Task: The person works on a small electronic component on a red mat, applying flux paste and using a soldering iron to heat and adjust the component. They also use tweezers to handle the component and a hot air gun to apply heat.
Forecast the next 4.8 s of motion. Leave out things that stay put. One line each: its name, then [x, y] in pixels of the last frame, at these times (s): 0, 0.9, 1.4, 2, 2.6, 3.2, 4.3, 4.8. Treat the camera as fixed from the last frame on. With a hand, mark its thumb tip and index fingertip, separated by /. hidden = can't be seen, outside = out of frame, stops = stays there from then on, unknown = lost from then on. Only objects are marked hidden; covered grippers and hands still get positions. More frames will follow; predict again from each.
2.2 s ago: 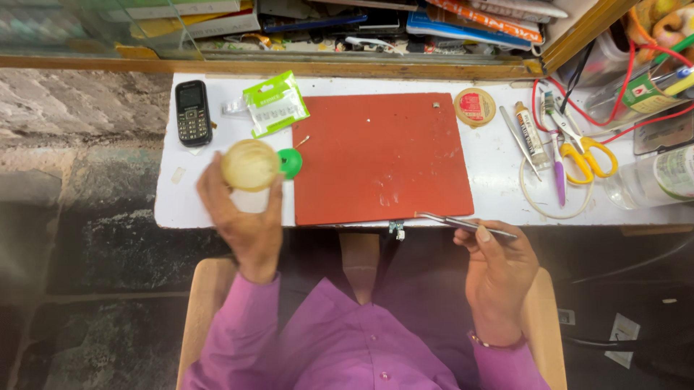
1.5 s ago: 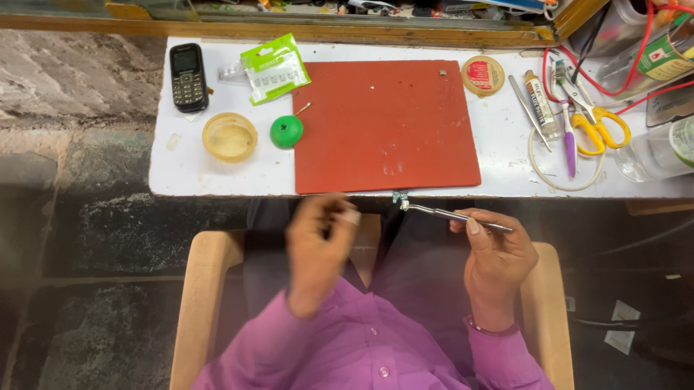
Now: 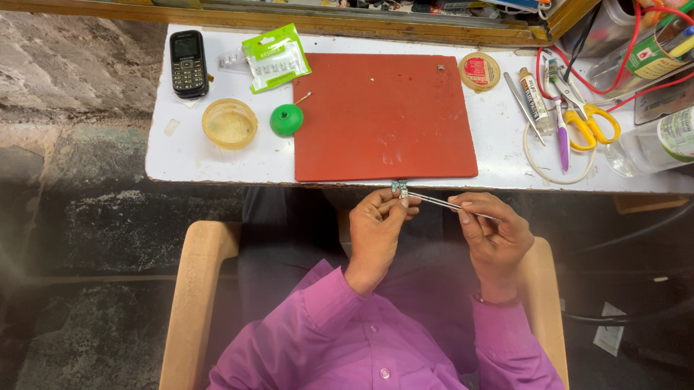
curved-tip metal tweezers: [453, 206] [471, 206] [460, 200] [447, 192] [451, 190] [452, 193] [475, 120] [459, 180]
right hand: [460, 211]/[467, 204] [496, 202]/[507, 196] [459, 204]/[474, 193] [439, 196]/[451, 184] [445, 193]/[457, 183] [445, 196]/[458, 185] [472, 121]/[487, 120] [471, 176]/[490, 161]

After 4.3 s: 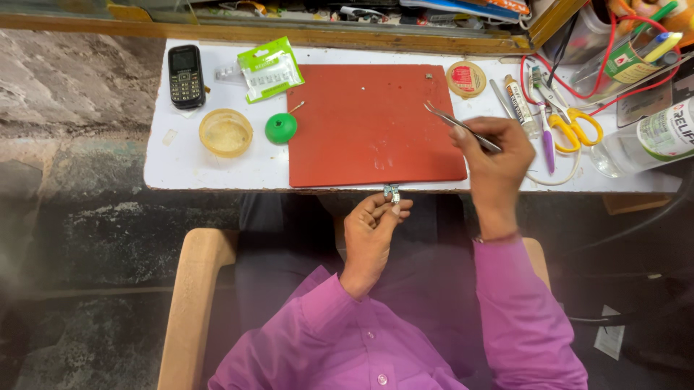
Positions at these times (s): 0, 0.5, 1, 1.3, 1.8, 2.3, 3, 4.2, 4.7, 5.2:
curved-tip metal tweezers: [464, 129] [450, 187] [434, 205] [436, 206] [477, 147] [459, 120] stops
left hand: [396, 205]/[399, 194] [395, 204]/[398, 195] [393, 204]/[398, 197] [393, 204]/[398, 197] [388, 208]/[395, 198] [354, 220]/[359, 208] [352, 238]/[354, 227] [351, 237]/[350, 224] [349, 240]/[351, 226] [443, 260]/[440, 216]
right hand: [460, 130]/[474, 128] [460, 182]/[478, 167] [446, 202]/[459, 199] [450, 202]/[462, 200] [491, 160]/[494, 151] [622, 156]/[643, 145] outside outside outside outside

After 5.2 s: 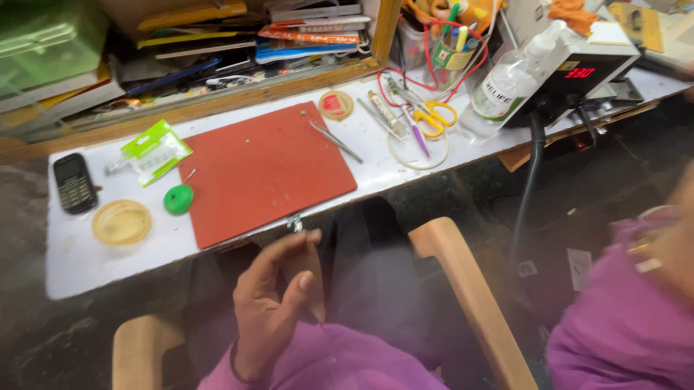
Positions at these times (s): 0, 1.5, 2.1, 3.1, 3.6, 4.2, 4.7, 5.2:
curved-tip metal tweezers: [337, 142] [337, 142] [337, 142] [337, 142] [343, 138] [389, 251] [381, 261] [377, 261]
black hot air gun with metal nozzle: hidden [247, 276] [287, 237] stops
left hand: [305, 274]/[296, 237] [283, 265]/[271, 273] [307, 241]/[299, 232] stops
right hand: [589, 118]/[624, 90] [352, 194]/[353, 185] [347, 240]/[349, 229] [338, 189]/[339, 179] [317, 136]/[323, 131] [368, 253]/[372, 239] [363, 258]/[359, 251] [361, 259]/[357, 251]

